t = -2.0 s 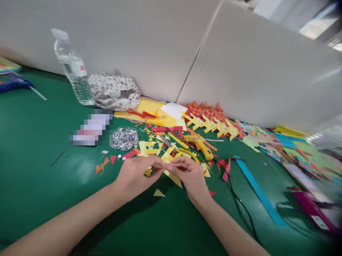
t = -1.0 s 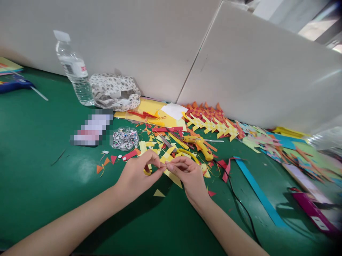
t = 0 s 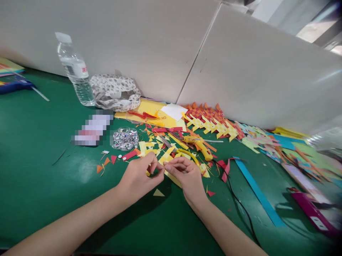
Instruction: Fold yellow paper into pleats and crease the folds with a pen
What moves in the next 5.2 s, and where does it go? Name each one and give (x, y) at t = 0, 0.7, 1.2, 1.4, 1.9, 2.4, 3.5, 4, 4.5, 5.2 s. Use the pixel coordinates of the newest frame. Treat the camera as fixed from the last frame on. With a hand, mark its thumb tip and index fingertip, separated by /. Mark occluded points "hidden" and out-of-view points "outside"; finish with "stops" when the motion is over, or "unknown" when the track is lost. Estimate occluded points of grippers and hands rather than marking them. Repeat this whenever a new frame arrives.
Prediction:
woven yellow paper fish: (167, 161) (167, 161) (167, 161) (167, 161) (167, 161) (168, 166) (169, 161) (171, 161) (173, 158) (177, 152)
left hand: (159, 170)/(150, 173) (162, 168)/(152, 167) (161, 169)/(153, 168) (159, 169)/(154, 168) (148, 156)/(153, 157) (160, 165)/(158, 165) (169, 165)/(168, 156) (169, 165)/(166, 156) (164, 156)/(154, 155) (162, 154)/(159, 151)
right hand: (165, 167)/(170, 164) (166, 166)/(171, 162) (165, 168)/(169, 164) (164, 167)/(168, 164) (167, 163)/(172, 160) (167, 163)/(171, 160) (172, 166)/(173, 169) (172, 168)/(167, 171) (180, 162)/(187, 157) (182, 154)/(187, 150)

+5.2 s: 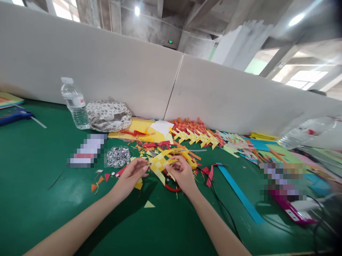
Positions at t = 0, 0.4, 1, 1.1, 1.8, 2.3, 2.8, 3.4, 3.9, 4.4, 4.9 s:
woven yellow paper fish: (159, 164) (163, 124) (152, 130) stops
pale yellow paper strip: hidden hidden hidden hidden (152, 140) (142, 139) (146, 156) (142, 148) (139, 142) stops
red paper strip: hidden (149, 145) (149, 145) (149, 145) (149, 145) (147, 146) (143, 148) (142, 154) (138, 154) (137, 148) (133, 143)
left hand: (149, 166)/(147, 165) (139, 158)/(138, 158) (142, 184)/(142, 172) (138, 181)/(138, 177) (132, 145)/(133, 144) (134, 151)/(132, 152) (136, 151)/(144, 165) (140, 158)/(138, 159) (135, 153)/(136, 154) (134, 151)/(135, 156) (129, 148)/(128, 151)
right hand: (166, 166)/(170, 162) (172, 123)/(175, 125) (189, 150)/(191, 147) (190, 152)/(192, 150) (162, 141)/(160, 142) (150, 138)/(151, 137) (148, 146)/(143, 145) (145, 152)/(139, 153) (147, 149)/(141, 153) (162, 138)/(162, 136) (160, 142)/(162, 141)

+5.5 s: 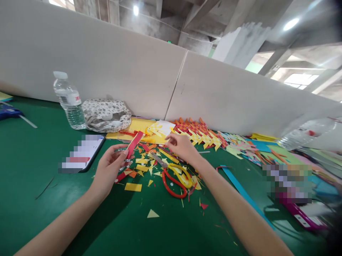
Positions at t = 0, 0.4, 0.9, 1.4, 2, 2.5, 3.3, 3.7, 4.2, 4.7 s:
pale yellow paper strip: (133, 142) (135, 141) (139, 140) (140, 142) (138, 147) (145, 159) (145, 166) (138, 150) (156, 171) (160, 172)
red paper strip: (135, 144) (136, 146) (140, 148) (144, 151) (143, 155) (152, 167) (161, 167) (161, 166) (149, 162) (149, 162)
golden yellow paper strip: (168, 155) (168, 155) (168, 155) (172, 155) (172, 149) (151, 161) (152, 166) (147, 152) (161, 173) (163, 170)
left hand: (131, 149)/(128, 147) (133, 152)/(130, 149) (135, 155)/(131, 155) (137, 158)/(135, 158) (139, 160)/(137, 157) (147, 166)/(145, 166) (148, 170)/(145, 167) (144, 165)/(137, 161) (151, 181)/(148, 181) (155, 182)/(150, 181)
right hand: (167, 144)/(166, 142) (180, 162)/(184, 166) (180, 160)/(182, 165) (183, 161)/(183, 163) (177, 161)/(178, 165) (149, 172)/(149, 177) (153, 172)/(161, 185) (156, 169)/(160, 179) (150, 176)/(154, 161) (156, 168)/(163, 157)

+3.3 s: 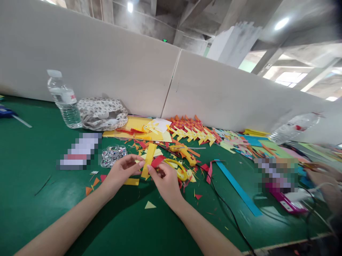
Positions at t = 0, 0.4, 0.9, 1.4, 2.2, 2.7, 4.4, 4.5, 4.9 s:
pale yellow paper strip: (142, 161) (134, 146) (153, 165) (157, 162) (123, 149) (119, 141) (128, 139) stops
red paper strip: (157, 161) (158, 161) (146, 158) stops
golden yellow paper strip: (149, 160) (143, 148) (157, 167) (160, 162) (126, 155) (119, 149) (124, 146) stops
bunch of red and orange paper strips: (129, 132) (129, 132) (129, 132) (129, 132) (129, 132) (129, 132) (128, 119) (128, 119) (131, 115)
left hand: (145, 163)/(142, 161) (141, 159)/(134, 156) (148, 175)/(145, 175) (151, 174)/(146, 174) (117, 154)/(115, 157) (108, 153)/(109, 149) (130, 127)/(130, 126) (129, 129)/(130, 127) (125, 129)/(126, 131)
right hand: (149, 166)/(157, 177) (152, 163)/(157, 172) (146, 169)/(151, 156) (152, 162)/(159, 152) (134, 151)/(137, 151) (157, 147)/(157, 152) unknown

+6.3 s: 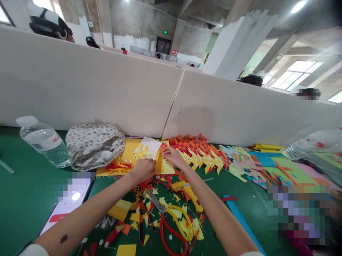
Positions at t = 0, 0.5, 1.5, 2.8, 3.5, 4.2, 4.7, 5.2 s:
pale yellow paper sheet: (168, 166) (169, 158) (156, 145) (162, 146) (162, 140) (178, 112) (167, 214) outside
golden yellow paper sheet: (131, 153) (139, 153) (138, 154) (140, 152) (140, 152) (139, 152) (137, 152) (144, 151)
left hand: (155, 170)/(155, 164) (152, 168)/(151, 162) (145, 161)/(143, 160) (160, 167)/(158, 160) unknown
right hand: (161, 154)/(161, 151) (166, 143)/(163, 142) (157, 140)/(155, 143) (169, 138)/(169, 137) (168, 134)/(171, 132) (206, 116)/(202, 112) outside/(168, 255) (155, 148)/(159, 153)

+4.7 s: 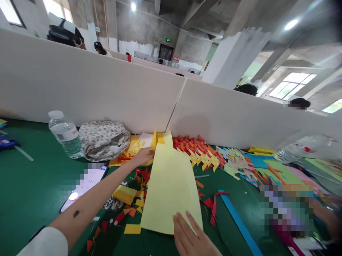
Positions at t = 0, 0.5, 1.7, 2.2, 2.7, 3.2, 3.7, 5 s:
pale yellow paper sheet: (171, 192) (174, 216) (174, 216) (174, 216) (180, 234) (184, 227) (135, 182) (121, 171)
golden yellow paper sheet: (144, 146) (151, 144) (187, 110) (179, 167) (172, 221) (179, 218) (130, 172) (120, 165)
left hand: (156, 155)/(156, 151) (155, 156)/(154, 151) (156, 164)/(157, 157) (138, 227)/(139, 212) (146, 244)/(142, 232) (157, 232)/(158, 231) (99, 189)/(98, 186) (111, 177)/(109, 163)
right hand: (178, 240)/(169, 230) (160, 143)/(162, 148) (218, 116)/(215, 115) unknown

